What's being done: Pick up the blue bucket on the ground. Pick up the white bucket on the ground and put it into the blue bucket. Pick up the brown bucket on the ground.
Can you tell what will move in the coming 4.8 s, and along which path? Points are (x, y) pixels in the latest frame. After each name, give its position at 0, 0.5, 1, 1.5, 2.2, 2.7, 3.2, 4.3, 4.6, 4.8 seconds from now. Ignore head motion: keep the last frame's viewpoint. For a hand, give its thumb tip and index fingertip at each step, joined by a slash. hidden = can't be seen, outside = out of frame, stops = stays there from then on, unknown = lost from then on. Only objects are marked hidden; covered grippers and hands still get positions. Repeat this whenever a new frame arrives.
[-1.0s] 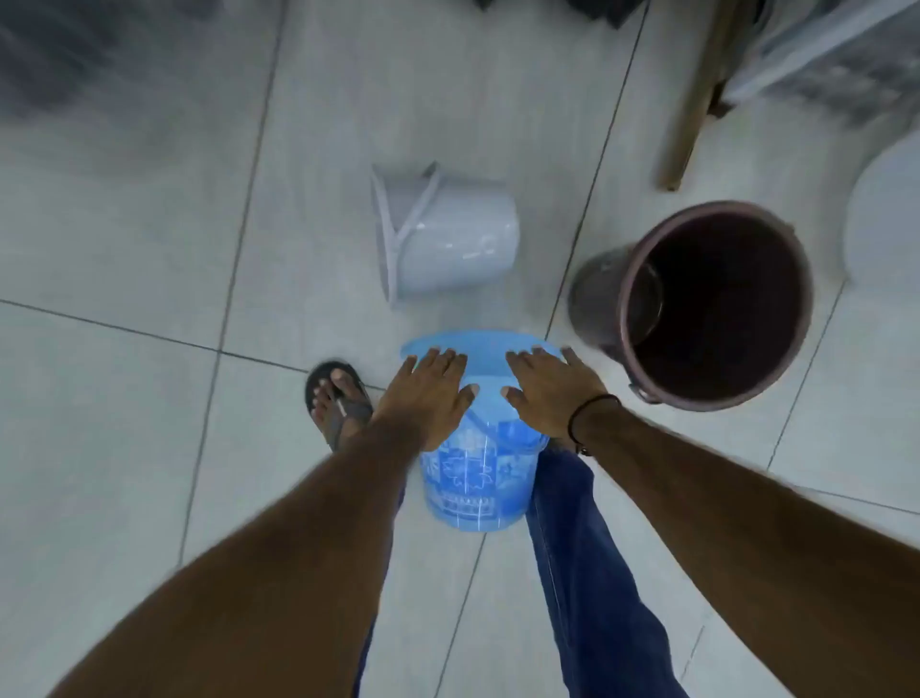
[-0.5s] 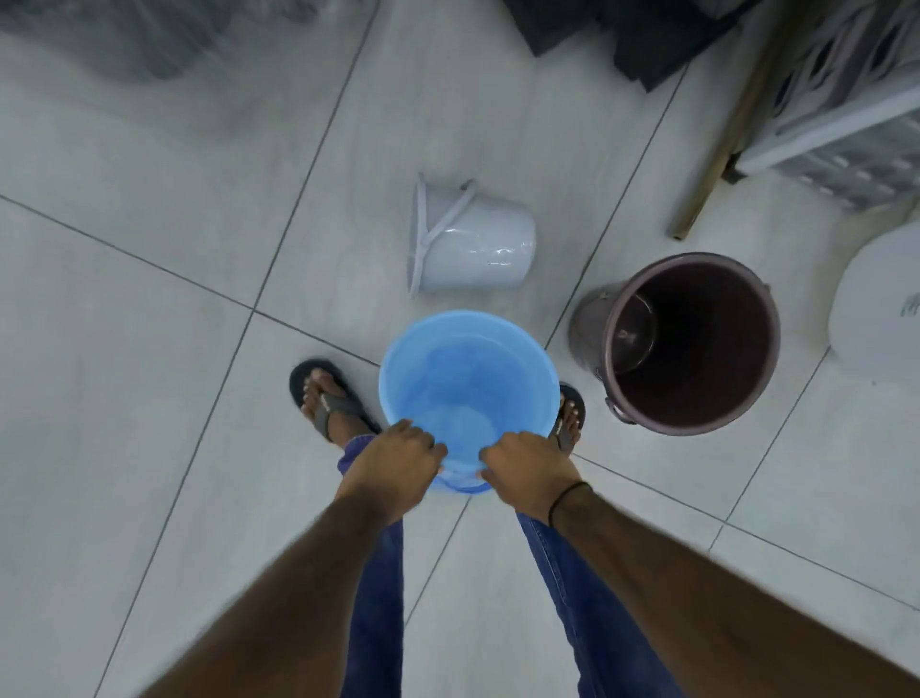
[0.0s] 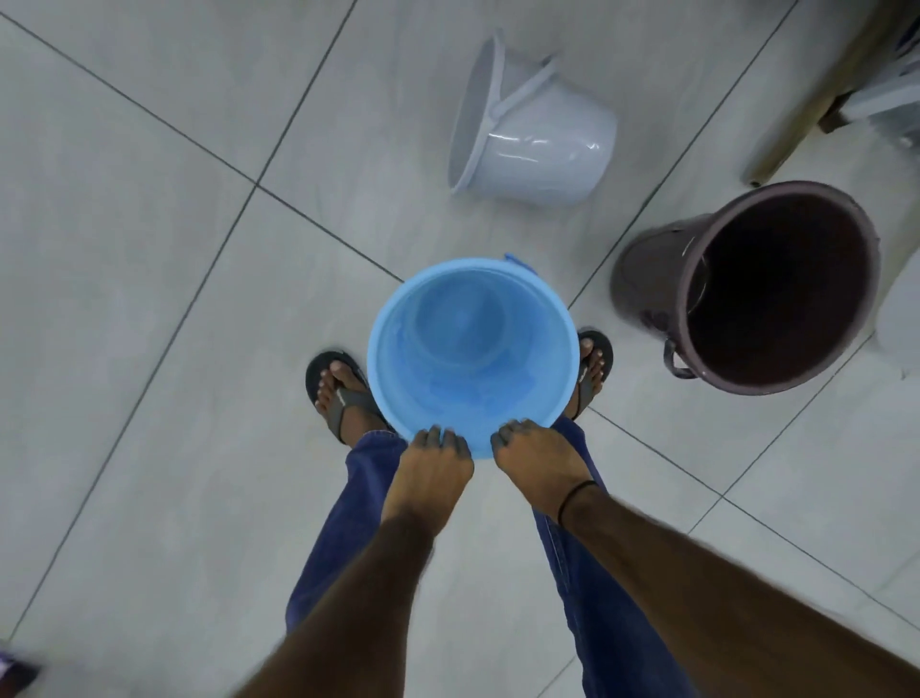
blue plastic bucket: (473, 357) (477, 363) (477, 363) (477, 363) (477, 363) (477, 363) (477, 363) (476, 364) (482, 363) (497, 347)
small white plastic bucket: (532, 130) (532, 130) (523, 142) (462, 21) (482, 124) (474, 116) (508, 145) (466, 361) (469, 361) (478, 340)
left hand: (436, 461)/(449, 439) (512, 352)/(499, 298) (482, 142)/(476, 130) (441, 95)/(463, 87) (431, 167)/(447, 147) (415, 155)/(416, 154) (392, 363)/(428, 337) (451, 447)/(436, 447) (460, 447)/(447, 450) (457, 434)/(436, 438)
right hand: (527, 461)/(512, 446) (632, 337)/(600, 296) (511, 73)/(471, 66) (534, 49)/(509, 53) (522, 168)/(510, 145) (553, 159)/(542, 168) (797, 258)/(733, 271) (574, 365)/(580, 355) (597, 380)/(588, 377) (626, 371)/(618, 361)

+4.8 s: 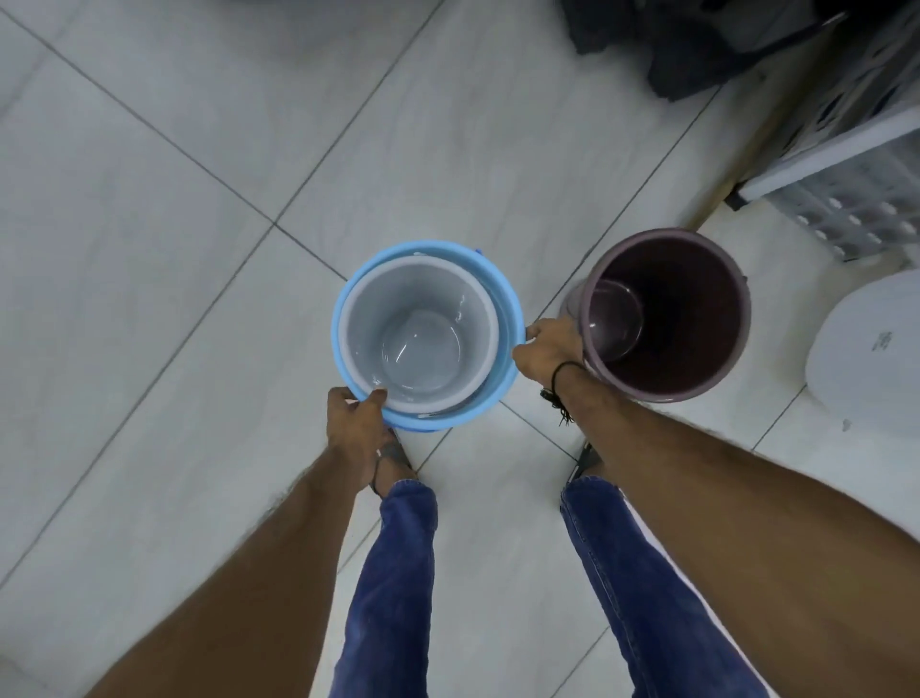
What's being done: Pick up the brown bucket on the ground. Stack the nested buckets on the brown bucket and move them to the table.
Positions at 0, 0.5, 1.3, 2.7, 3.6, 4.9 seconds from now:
blue plastic bucket: (428, 335) (566, 203) (673, 322) (650, 317) (666, 330) outside
small white plastic bucket: (418, 334) (583, 174) (697, 316) (674, 309) (687, 322) outside
dark brown plastic bucket: (661, 314) (661, 314) hidden hidden hidden (820, 314)
left hand: (381, 390)/(366, 394) (480, 260)/(447, 260) (639, 352)/(612, 351) (619, 323)/(583, 334) (631, 333)/(600, 341) outside/(761, 73)
right hand: (522, 352)/(520, 348) (763, 269)/(780, 260) (783, 366)/(790, 357) (746, 363)/(728, 370) (766, 384)/(762, 382) outside

